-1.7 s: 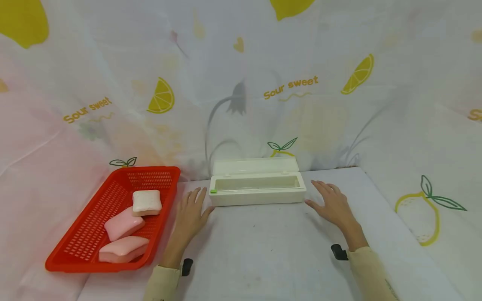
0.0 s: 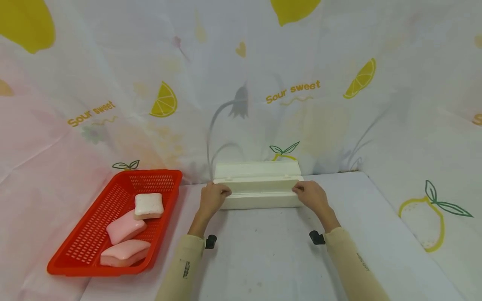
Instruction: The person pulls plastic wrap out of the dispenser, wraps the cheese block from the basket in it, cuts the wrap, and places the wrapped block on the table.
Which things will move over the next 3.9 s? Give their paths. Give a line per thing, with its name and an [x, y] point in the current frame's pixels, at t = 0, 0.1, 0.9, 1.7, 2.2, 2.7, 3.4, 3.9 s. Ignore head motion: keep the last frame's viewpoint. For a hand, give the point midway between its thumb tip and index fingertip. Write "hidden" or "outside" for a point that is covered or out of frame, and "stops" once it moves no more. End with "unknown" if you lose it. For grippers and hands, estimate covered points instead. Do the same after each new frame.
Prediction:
clear plastic wrap sheet: [261, 192] [261, 192] [262, 186] [261, 181] [261, 179] [261, 175] [263, 171] [264, 168]
left hand: [227, 193] [227, 193] [226, 187] [223, 178] [222, 173] [218, 166] [215, 156] [212, 149]
right hand: [290, 191] [290, 191] [289, 185] [290, 173] [293, 167] [297, 161] [305, 151] [310, 142]

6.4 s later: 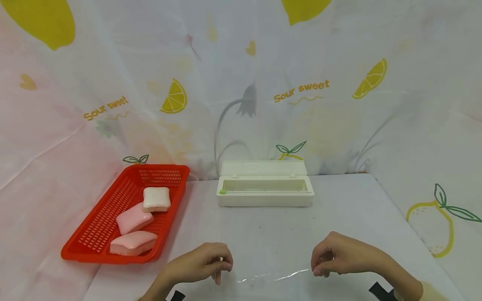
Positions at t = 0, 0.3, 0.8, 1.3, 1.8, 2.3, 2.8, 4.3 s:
pink cheese block: [133, 243] [133, 243] [133, 243] [133, 243] [133, 243] [133, 243] [133, 243] [138, 235]
left hand: [226, 272] [229, 277] [229, 280] [228, 283] [229, 281] [206, 243] [160, 210] [135, 229]
right hand: [313, 275] [305, 279] [300, 283] [296, 283] stops

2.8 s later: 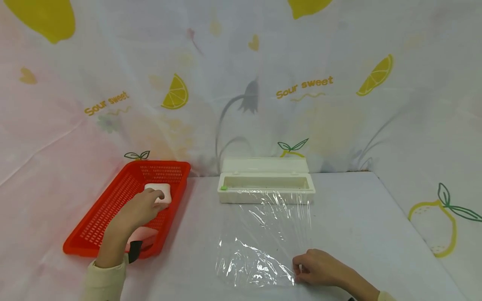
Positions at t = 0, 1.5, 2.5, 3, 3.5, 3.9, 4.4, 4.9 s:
pink cheese block: [139, 237] [139, 231] [211, 225] [239, 234] [258, 238] [263, 243] stops
left hand: [161, 206] [136, 225] [207, 230] [236, 240] [250, 243] [255, 249] [257, 252] [248, 262]

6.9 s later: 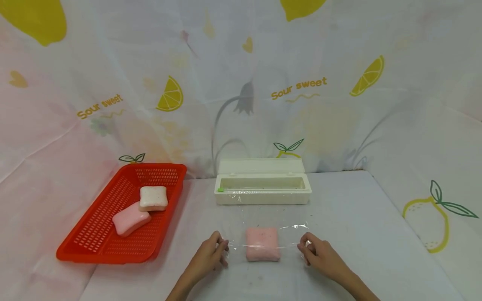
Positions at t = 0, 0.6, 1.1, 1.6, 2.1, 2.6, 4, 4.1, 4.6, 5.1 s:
pink cheese block: [262, 244] [262, 244] [262, 244] [262, 244] [262, 242] [262, 225] [261, 209] stops
clear plastic wrap sheet: [264, 232] [264, 231] [263, 230] [263, 230] [262, 228] [263, 217] [262, 207] stops
left hand: [222, 247] [225, 250] [230, 245] [247, 266] [246, 258] [245, 228] [239, 198] [231, 194] [219, 189] [220, 191]
right hand: [295, 250] [291, 250] [288, 237] [274, 261] [273, 255] [271, 226] [268, 202] [268, 202] [270, 203] [263, 198]

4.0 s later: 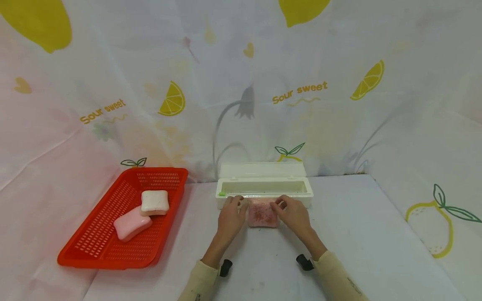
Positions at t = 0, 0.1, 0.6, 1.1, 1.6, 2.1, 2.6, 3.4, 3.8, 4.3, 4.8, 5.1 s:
green sliding cutter: [222, 194] [222, 194] [222, 194] [222, 194] [222, 194] [222, 194] [228, 195] [281, 194] [308, 194] hidden hidden hidden
left hand: [241, 202] [232, 197] [220, 193] [221, 195] [221, 194] [217, 196] [221, 195] [221, 195] [220, 195] [225, 197] [225, 201] [226, 205]
right hand: [269, 206] [270, 206] [271, 207] [265, 202] [227, 195] [215, 195] [222, 195] unknown

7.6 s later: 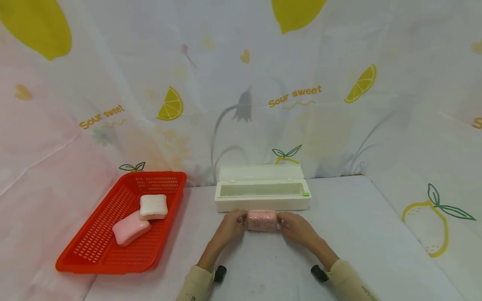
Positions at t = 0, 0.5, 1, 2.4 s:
pink cheese block: [262, 221] [264, 221] [263, 230] [263, 256]
clear plastic wrap sheet: [263, 221] [264, 221] [264, 230] [263, 261]
left hand: [243, 222] [243, 220] [245, 217] [251, 258]
right hand: [274, 225] [273, 228] [273, 250] [265, 285]

